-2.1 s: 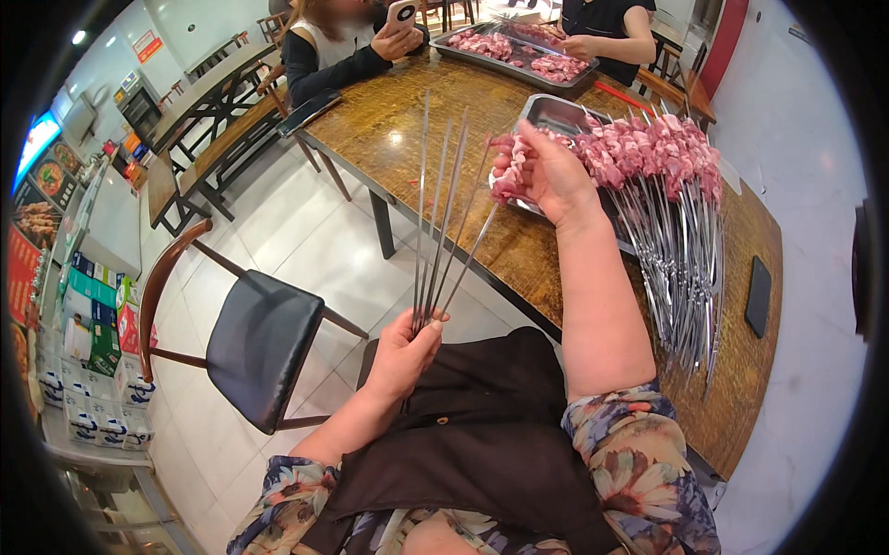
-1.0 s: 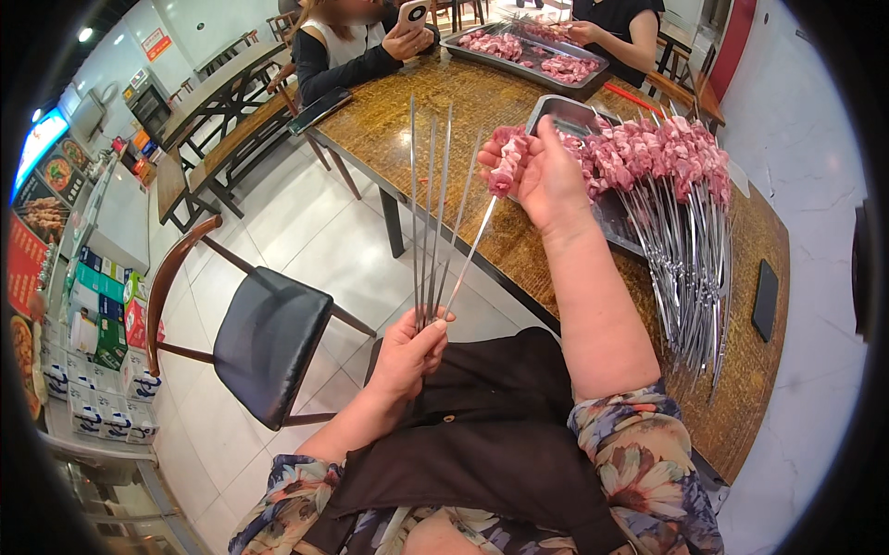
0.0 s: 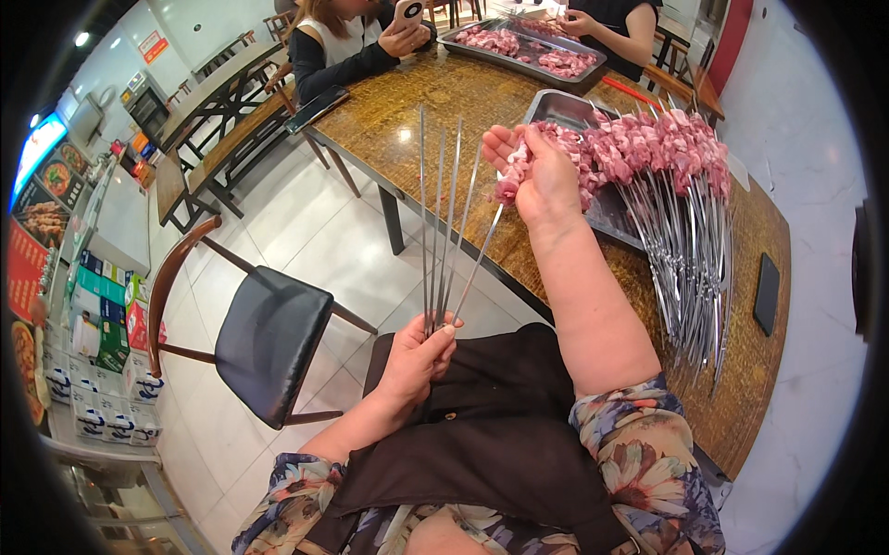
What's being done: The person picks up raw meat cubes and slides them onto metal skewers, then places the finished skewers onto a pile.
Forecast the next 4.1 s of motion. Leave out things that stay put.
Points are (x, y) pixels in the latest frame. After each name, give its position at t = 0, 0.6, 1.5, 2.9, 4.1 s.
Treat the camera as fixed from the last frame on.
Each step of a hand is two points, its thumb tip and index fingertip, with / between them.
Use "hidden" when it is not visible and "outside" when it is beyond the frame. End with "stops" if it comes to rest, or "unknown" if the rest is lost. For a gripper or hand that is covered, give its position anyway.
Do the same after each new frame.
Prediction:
bunch of metal skewers: (444, 257) (434, 249) (442, 242) (437, 235) (411, 229)
left hand: (452, 329)/(457, 322) (441, 318)/(447, 314) (450, 317)/(455, 311) (467, 297)/(475, 291) (444, 308)/(445, 276)
right hand: (533, 126)/(518, 130) (529, 118)/(504, 120) (516, 121)/(498, 129) (487, 163)/(469, 165) (465, 181)/(448, 190)

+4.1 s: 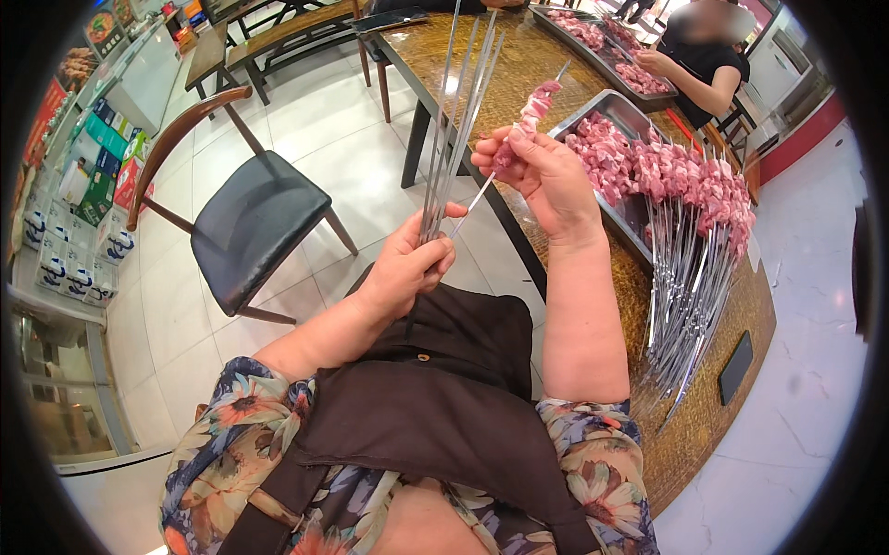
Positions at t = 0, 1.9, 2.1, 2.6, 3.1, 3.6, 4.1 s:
bunch of metal skewers: (447, 155) (444, 162) (442, 163) (470, 169) (459, 181) (427, 174) (452, 195)
left hand: (449, 242)/(460, 212) (445, 250)/(458, 221) (444, 250)/(453, 219) (446, 243)/(459, 251) (441, 239)/(456, 245) (419, 242)/(427, 244) (431, 265)/(439, 264)
right hand: (519, 131)/(498, 134) (505, 146)/(500, 137) (512, 142)/(504, 128) (525, 134)/(518, 141) (516, 145)/(517, 154) (615, 147)/(616, 149) (628, 144)/(612, 145)

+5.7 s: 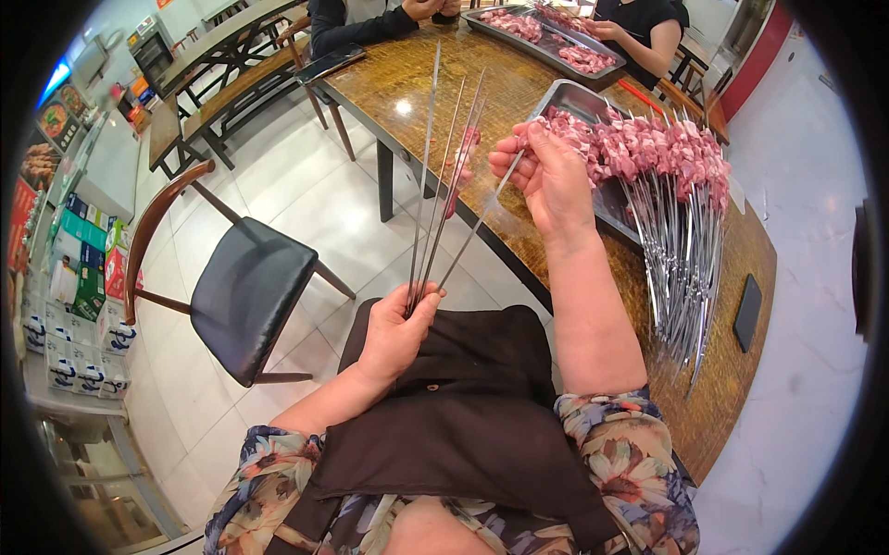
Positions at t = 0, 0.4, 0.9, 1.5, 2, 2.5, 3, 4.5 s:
bunch of metal skewers: (433, 225) (437, 229) (442, 233) (439, 222) (404, 213) (416, 220) (412, 225) (430, 222)
dark pink raw meat cube: (525, 136) (536, 143) (534, 147) (513, 154) (465, 149) (488, 159) (482, 162) (495, 170)
left hand: (435, 297)/(439, 292) (436, 298)/(440, 295) (444, 301)/(448, 298) (439, 298)/(442, 294) (414, 278)/(420, 276) (424, 285)/(431, 283) (422, 289)/(430, 286) (432, 290)/(438, 287)
right hand: (541, 125)/(518, 133) (551, 124)/(533, 127) (553, 132)/(538, 129) (530, 136)/(511, 138) (566, 136)/(566, 137) (548, 167)/(555, 167) (578, 123)/(567, 131) (562, 118)/(553, 125)

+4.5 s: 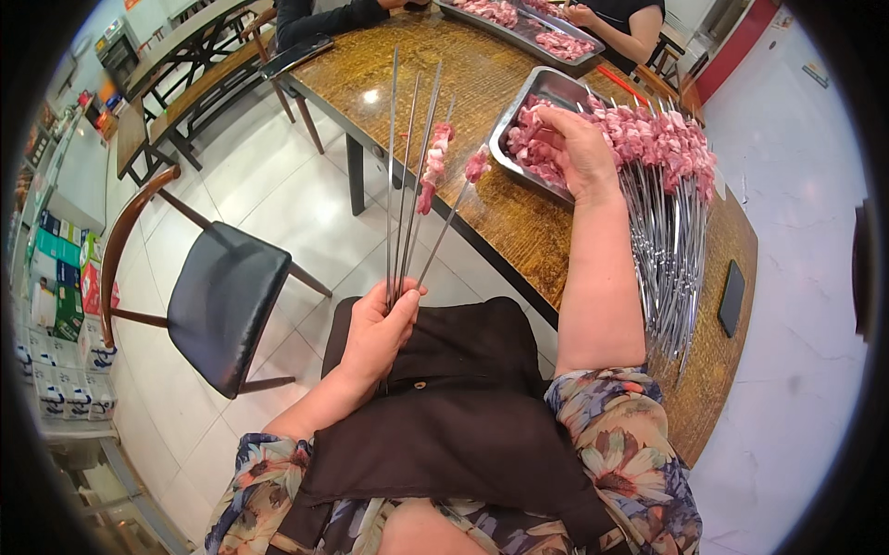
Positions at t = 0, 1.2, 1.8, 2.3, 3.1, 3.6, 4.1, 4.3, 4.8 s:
dark pink raw meat cube: (476, 165) (482, 170) (478, 168) (478, 170) (503, 177) (492, 168) (484, 168) (477, 165) (474, 163)
fatty raw meat cube: hidden hidden hidden (555, 125) (544, 100) (533, 97) (515, 98) (499, 97) (495, 95)
right hand: (546, 108)/(536, 115) (561, 93)/(545, 119) (528, 158)/(539, 153) (552, 117)/(550, 119) (557, 98)/(534, 94) (549, 92)/(520, 85) (532, 94)/(508, 87) (517, 96)/(490, 92) (521, 89)/(483, 84)

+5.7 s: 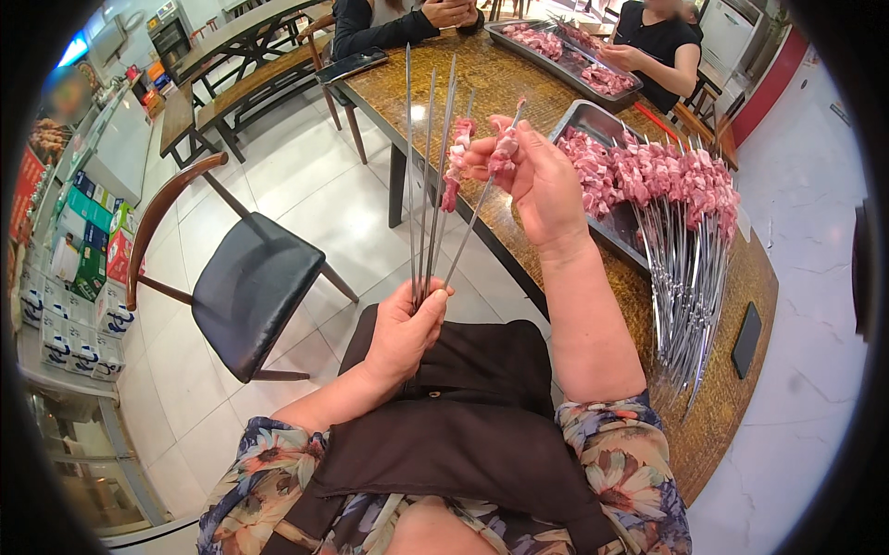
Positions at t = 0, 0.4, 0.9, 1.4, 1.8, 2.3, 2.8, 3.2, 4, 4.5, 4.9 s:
bunch of metal skewers: (432, 222) (450, 235) (436, 230) (430, 226) (443, 231) (459, 238) (455, 240) (450, 240) (438, 232) stops
dark pink raw meat cube: (499, 166) (525, 186) (504, 173) (497, 168) (516, 181) (533, 198) (533, 200) (521, 193) (506, 180) (511, 192) (512, 197)
fatty raw meat cube: (506, 139) (535, 168) (514, 153) (506, 146) (527, 161) (545, 180) (545, 180) (532, 174) (514, 163) (523, 174) (524, 179)
pink and white raw meat cube: hidden hidden hidden (584, 197) (596, 147) (573, 137) (576, 129) (570, 130) (536, 139) (542, 147) (549, 150)
left hand: (443, 294)/(448, 292) (451, 307)/(455, 305) (442, 297)/(447, 296) (438, 293)/(445, 291) (447, 301)/(452, 298) (455, 307)/(458, 307) (453, 308)/(455, 308) (452, 305)/(455, 307) (445, 298)/(450, 299) (441, 302)/(444, 302) (433, 301)/(432, 298)
right hand: (533, 123)/(499, 124) (563, 118)/(542, 119) (598, 135)/(590, 132) (600, 206)/(579, 193) (608, 136)/(587, 148) (586, 126)/(567, 131) (578, 124)/(561, 124) (572, 122)/(556, 122) (533, 134)/(517, 132) (560, 123)/(537, 129) (562, 126)/(542, 133)

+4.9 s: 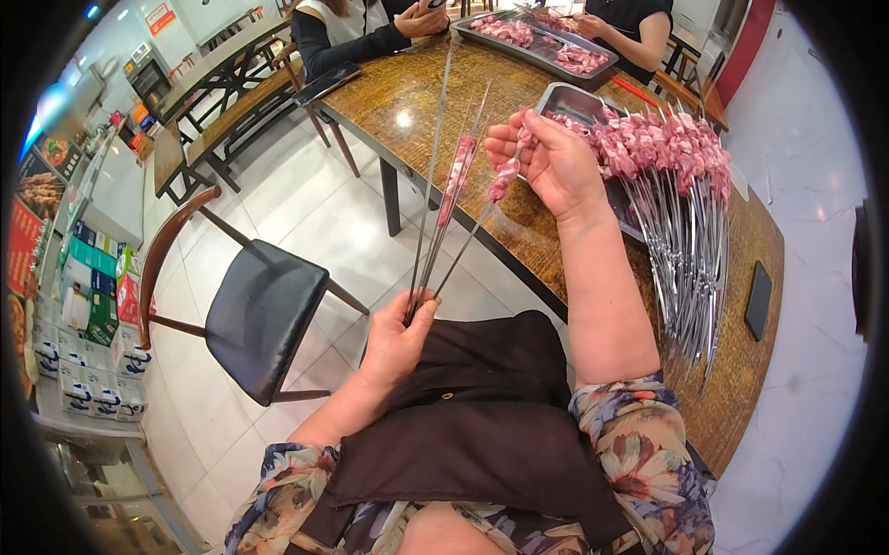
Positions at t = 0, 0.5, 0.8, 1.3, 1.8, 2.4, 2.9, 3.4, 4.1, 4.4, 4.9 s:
dark pink raw meat cube: (497, 190) (489, 195) (488, 194) (494, 198) (490, 195) (494, 202) (490, 205) (485, 193) (495, 204) stops
fatty raw meat cube: (507, 171) (499, 175) (496, 173) (503, 178) (497, 175) (503, 183) (497, 188) (491, 173) (503, 189) (500, 186) (495, 181)
pink and white raw meat cube: (525, 137) (512, 146) (507, 143) (516, 150) (506, 148) (517, 149) (505, 158) (501, 149) (513, 156) (510, 160) (506, 163)
left hand: (433, 303)/(432, 300) (430, 307)/(429, 306) (437, 309)/(438, 309) (438, 308)/(438, 309) (444, 313)/(444, 311) (433, 311)/(431, 310) (443, 318)/(444, 319) (443, 312)/(445, 311) (443, 316)/(442, 313) (452, 321)/(452, 319) (458, 316)/(459, 316)
right hand: (535, 112)/(516, 122) (515, 119)/(499, 131) (515, 114)/(492, 129) (520, 121)/(502, 134) (516, 126)/(495, 135) (524, 120)/(504, 133) (515, 129)/(498, 144) (510, 125)/(493, 139) (521, 123)/(505, 140) (520, 129)/(507, 148) (517, 134)/(503, 154)

